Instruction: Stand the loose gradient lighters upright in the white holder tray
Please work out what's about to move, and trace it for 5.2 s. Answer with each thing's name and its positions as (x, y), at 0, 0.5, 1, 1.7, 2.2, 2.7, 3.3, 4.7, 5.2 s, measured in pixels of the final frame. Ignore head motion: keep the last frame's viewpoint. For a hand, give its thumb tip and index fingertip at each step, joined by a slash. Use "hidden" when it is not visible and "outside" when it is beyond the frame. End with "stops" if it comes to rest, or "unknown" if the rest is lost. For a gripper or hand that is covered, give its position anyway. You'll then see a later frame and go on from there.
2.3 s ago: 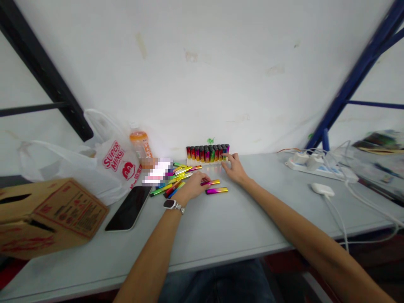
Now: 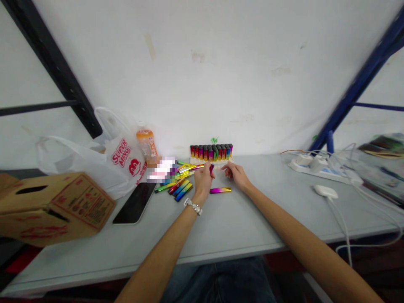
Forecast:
magenta-gold gradient lighter: (211, 171) (212, 172) (219, 173) (236, 150) (233, 151) (232, 152) (232, 152) (232, 152) hidden
pink-yellow gradient lighter: (220, 190) (220, 190) (220, 190) (222, 185) (219, 183) (218, 173) (207, 167) (217, 176) (233, 154)
left hand: (207, 161)/(212, 176) (209, 163)/(213, 177) (212, 162)/(221, 178) (226, 187)/(226, 186) (217, 187)/(224, 182) (221, 173)/(221, 172) (212, 162)/(212, 166) unknown
right hand: (228, 162)/(222, 170) (227, 163)/(221, 173) (220, 168)/(221, 167) (234, 149)/(234, 147) (233, 149)/(231, 147) (226, 162)/(225, 161) (212, 176)/(216, 184) (217, 174)/(217, 171) (236, 151)/(237, 150)

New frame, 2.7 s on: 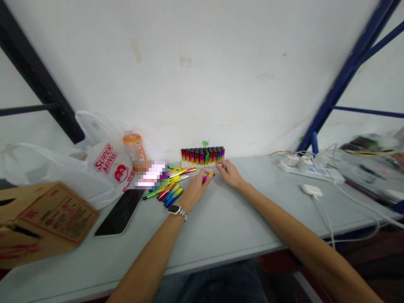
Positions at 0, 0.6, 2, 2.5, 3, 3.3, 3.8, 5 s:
pink-yellow gradient lighter: (208, 178) (196, 172) (206, 180) (223, 157) stops
blue-yellow gradient lighter: (174, 198) (174, 198) (174, 198) (174, 198) (174, 198) (174, 198) (174, 198) (199, 198)
left hand: (212, 177)/(212, 176) (202, 166)/(203, 170) unknown
right hand: (217, 165)/(216, 164) (203, 181)/(207, 188) (207, 178)/(207, 175) (226, 155)/(227, 153) (224, 154)/(223, 153) (225, 154)/(222, 151) (206, 175)/(203, 168) (206, 181)/(200, 179)

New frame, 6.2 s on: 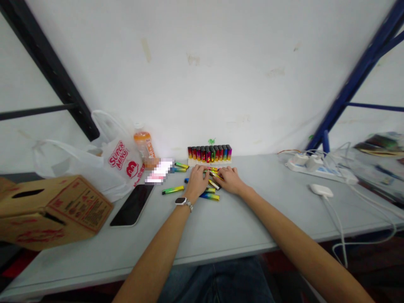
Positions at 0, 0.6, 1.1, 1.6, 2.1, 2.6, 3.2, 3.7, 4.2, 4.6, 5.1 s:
gold gradient lighter: (206, 172) (204, 168) (205, 172) (210, 172) (218, 160) (217, 156) (221, 154) hidden hidden hidden hidden
purple-pink-yellow gradient lighter: hidden hidden hidden hidden (225, 174) (225, 174) (224, 172) (213, 162) (208, 167) (205, 171) (209, 173)
left hand: (208, 171)/(209, 171) (205, 159)/(209, 168) (201, 159)/(209, 177) unknown
right hand: (214, 177)/(219, 179) (220, 165)/(219, 177) (217, 166)/(214, 180) (212, 170)/(212, 169) (221, 157)/(224, 155) (217, 155)/(215, 154) (221, 171)/(225, 168) (212, 166)/(211, 170) (221, 164)/(215, 177) (217, 167)/(212, 181) (215, 168)/(212, 182)

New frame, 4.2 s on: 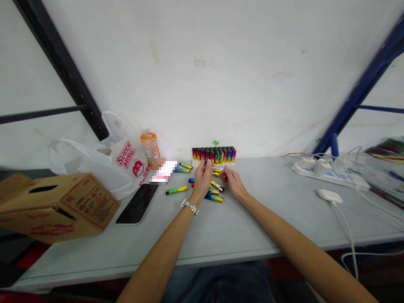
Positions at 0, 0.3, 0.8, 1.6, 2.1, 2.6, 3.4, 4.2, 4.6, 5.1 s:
purple-pink-yellow gradient lighter: (212, 169) (209, 172) (213, 175) (231, 158) (228, 155) (228, 155) (228, 155) hidden hidden hidden
green-yellow gradient lighter: hidden hidden hidden (217, 170) (217, 170) (216, 169) (216, 168) (210, 171) stops
right hand: (225, 166)/(219, 178) (221, 168)/(216, 183) (220, 169)/(216, 184) (230, 158)/(231, 157) (227, 154)/(226, 154) (229, 154)/(225, 151) (226, 156)/(224, 151) (225, 165)/(215, 178) (223, 166)/(215, 179) (222, 166)/(215, 180)

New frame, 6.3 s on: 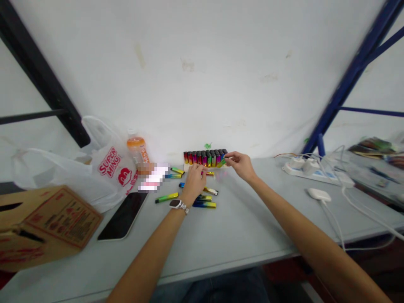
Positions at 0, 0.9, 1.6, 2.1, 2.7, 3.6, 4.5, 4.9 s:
magenta-yellow gradient lighter: (208, 173) (208, 173) (202, 172) (215, 180) (218, 177) hidden (184, 162) (185, 160)
left hand: (205, 172)/(208, 170) (203, 174)/(205, 171) (209, 175)/(206, 172) (205, 178)/(205, 183) (208, 186)/(209, 186) (210, 180)/(211, 180) (187, 159)/(188, 157) (187, 157)/(189, 155)
right hand: (224, 160)/(224, 158) (225, 162)/(220, 155) (204, 173)/(203, 182) (214, 169)/(214, 185) (217, 166)/(215, 181) unknown

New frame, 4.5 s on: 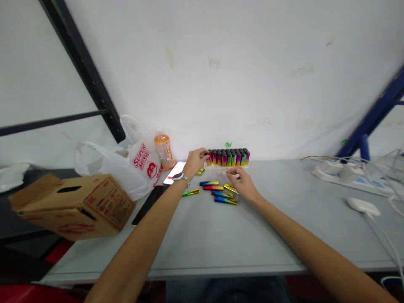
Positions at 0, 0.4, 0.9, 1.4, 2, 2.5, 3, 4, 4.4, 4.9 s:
shiny gold gradient lighter: (231, 189) (231, 189) (228, 187) (229, 173) (229, 179) (235, 180) (237, 174) (228, 175) (209, 159) (210, 158)
left hand: (208, 156)/(210, 154) (208, 154)/(210, 152) (203, 157)/(209, 151) (207, 159)/(210, 152) (223, 175)/(226, 170) (224, 180)/(228, 180) (224, 179)/(228, 180) (234, 177)/(232, 177) (210, 156)/(212, 154) (212, 154)/(214, 154)
right hand: (227, 175)/(227, 174) (228, 179)/(227, 181) (227, 186)/(228, 183) (223, 177)/(229, 177) (228, 170)/(228, 178) (235, 165)/(232, 175) (232, 170)/(236, 182) (231, 171)/(229, 179) (232, 170)/(232, 174) (230, 172)/(229, 177)

